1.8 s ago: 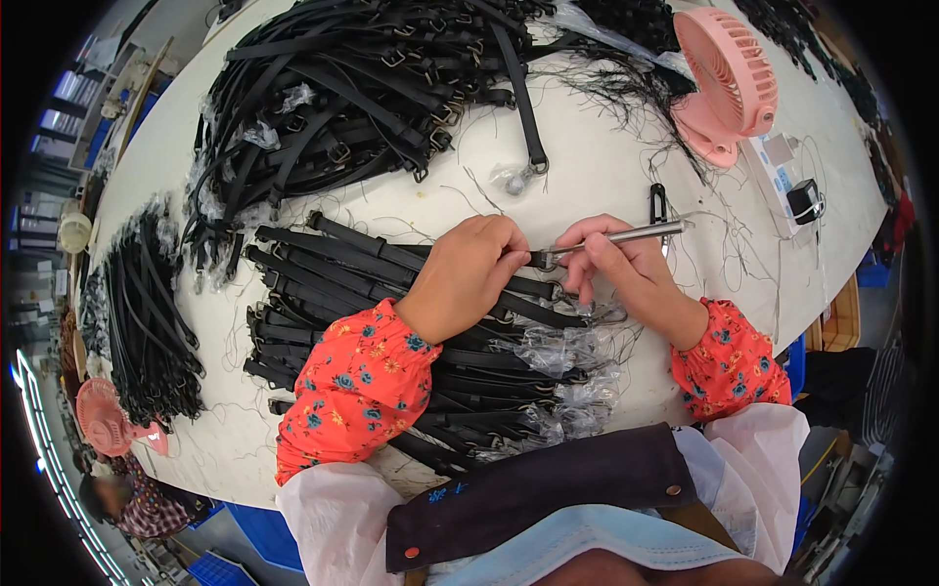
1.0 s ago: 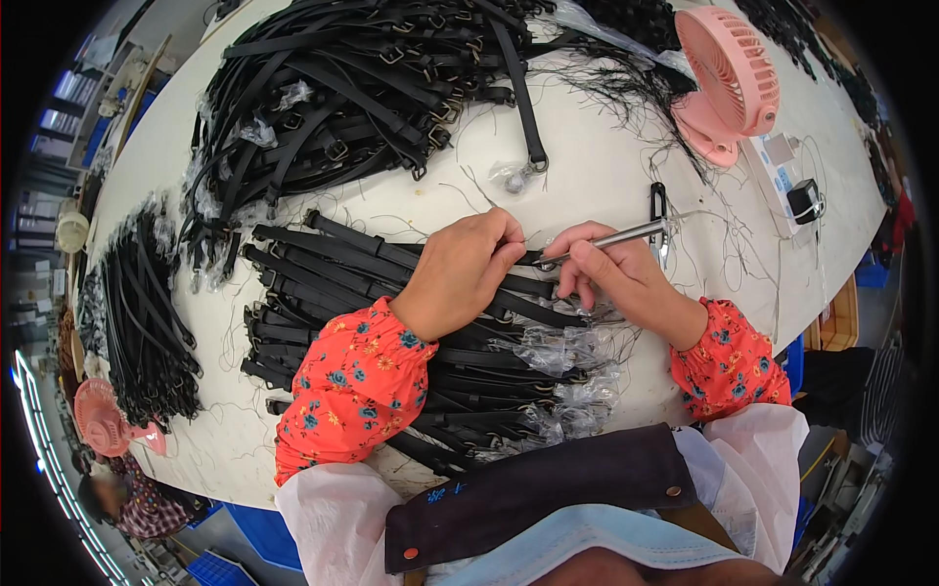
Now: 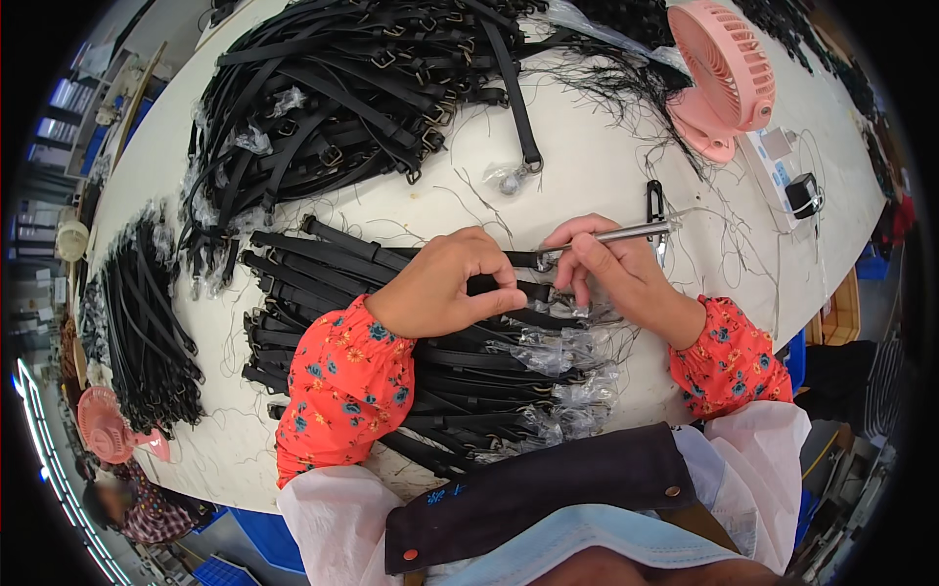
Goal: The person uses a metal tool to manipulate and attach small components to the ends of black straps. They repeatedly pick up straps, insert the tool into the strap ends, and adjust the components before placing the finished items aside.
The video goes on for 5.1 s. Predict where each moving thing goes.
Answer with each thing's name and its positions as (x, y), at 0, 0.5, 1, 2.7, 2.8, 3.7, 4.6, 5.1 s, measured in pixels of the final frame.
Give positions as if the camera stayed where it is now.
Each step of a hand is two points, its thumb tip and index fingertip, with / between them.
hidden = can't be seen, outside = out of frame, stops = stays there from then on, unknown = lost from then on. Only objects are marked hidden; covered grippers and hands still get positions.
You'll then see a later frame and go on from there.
silver pen-shaped metal tool: (612, 234) (627, 233) (623, 233) (607, 242) (608, 242) (608, 238) (608, 236) (599, 249)
left hand: (511, 291)/(503, 279) (499, 263)/(498, 256) (503, 271)/(507, 251) (508, 266)/(504, 249) (508, 267)/(504, 249) (507, 265)/(506, 253) (508, 255)/(502, 248) (499, 251)/(495, 243)
right hand: (578, 235)/(550, 245) (600, 232)/(564, 225) (594, 233)/(560, 233) (573, 245)/(544, 258) (573, 245)/(544, 257) (575, 242)/(545, 253) (573, 237)/(545, 248) (567, 252)/(536, 258)

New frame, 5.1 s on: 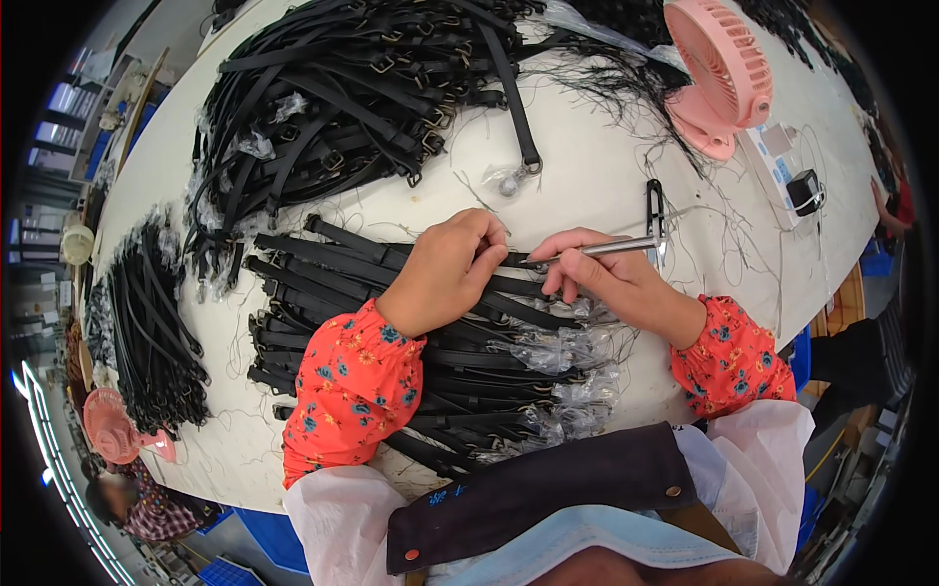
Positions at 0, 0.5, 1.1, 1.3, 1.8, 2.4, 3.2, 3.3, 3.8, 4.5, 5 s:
silver pen-shaped metal tool: (599, 249) (589, 260) (606, 241) (594, 258) (588, 258) (587, 260) (575, 270) (580, 266) (589, 251) (610, 222) (604, 229)
black strap with metal clasp: (515, 259) (512, 258) (520, 261) (513, 260) (511, 258) (509, 257) (509, 266) (510, 264) (507, 261) (489, 245) (526, 257)
left hand: (499, 252)/(495, 245) (496, 248)/(493, 242) (500, 268)/(501, 258) (498, 258)/(496, 250) (497, 255)/(493, 248) (496, 253)/(492, 246) (490, 273)/(495, 251) (491, 268)/(497, 248) (477, 257)/(487, 245) (467, 255)/(475, 227) (516, 273)/(525, 241)
right hand: (566, 253)/(536, 259) (558, 267)/(528, 262) (572, 243)/(541, 243) (560, 263)/(532, 262) (554, 266)/(529, 261) (555, 269)/(528, 262) (556, 279)/(539, 258) (560, 276)/(542, 252) (567, 263)/(550, 236) (579, 232)/(571, 200) (573, 238)/(565, 206)

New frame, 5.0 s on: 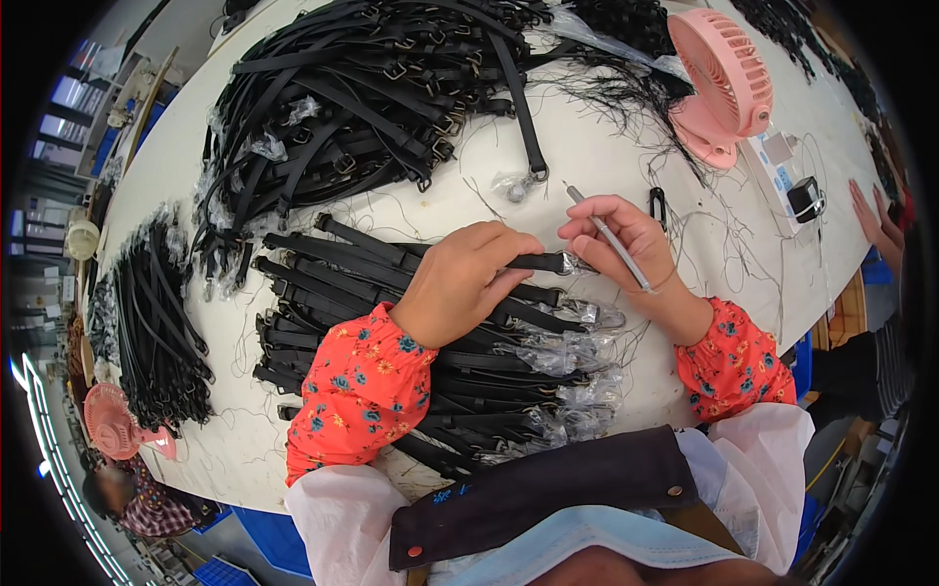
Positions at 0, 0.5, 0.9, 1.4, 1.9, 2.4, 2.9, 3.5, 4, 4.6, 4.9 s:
silver pen-shaped metal tool: (607, 236) (626, 241) (621, 250) (619, 248) (620, 251) (619, 253) (619, 252) (626, 257) (625, 257) (594, 263) (606, 249)
black strap with metal clasp: (531, 262) (534, 264) (535, 263) (535, 263) (536, 262) (536, 262) (535, 263) (534, 263) (535, 262) (518, 267) (450, 254)
right hand: (578, 244)/(570, 213) (596, 242)/(567, 242) (588, 253)/(561, 255) (587, 252)/(563, 252) (587, 256)/(564, 256) (586, 257)/(563, 256) (587, 257)/(564, 258) (592, 262)/(566, 261) (593, 262)/(566, 265) (566, 283)/(559, 260) (582, 262)/(575, 243)

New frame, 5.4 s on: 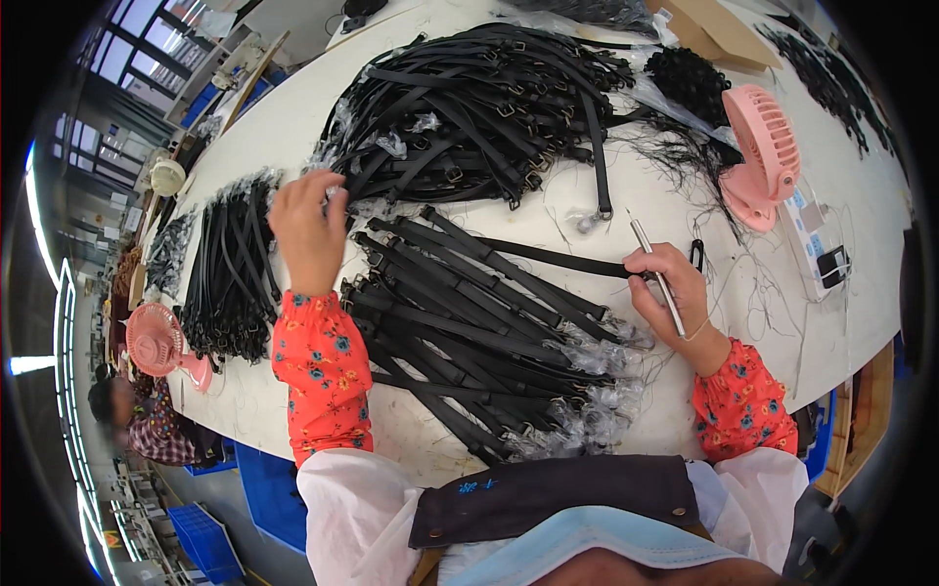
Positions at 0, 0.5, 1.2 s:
silver pen-shaped metal tool: (657, 275) (656, 272) (647, 301)
black strap with metal clasp: (521, 251) (545, 301) (515, 290)
left hand: (344, 189)/(341, 178) (525, 304)/(527, 276) (627, 280)/(660, 266)
right hand: (637, 278)/(636, 264) (637, 275)/(631, 257) (666, 292)/(646, 287)

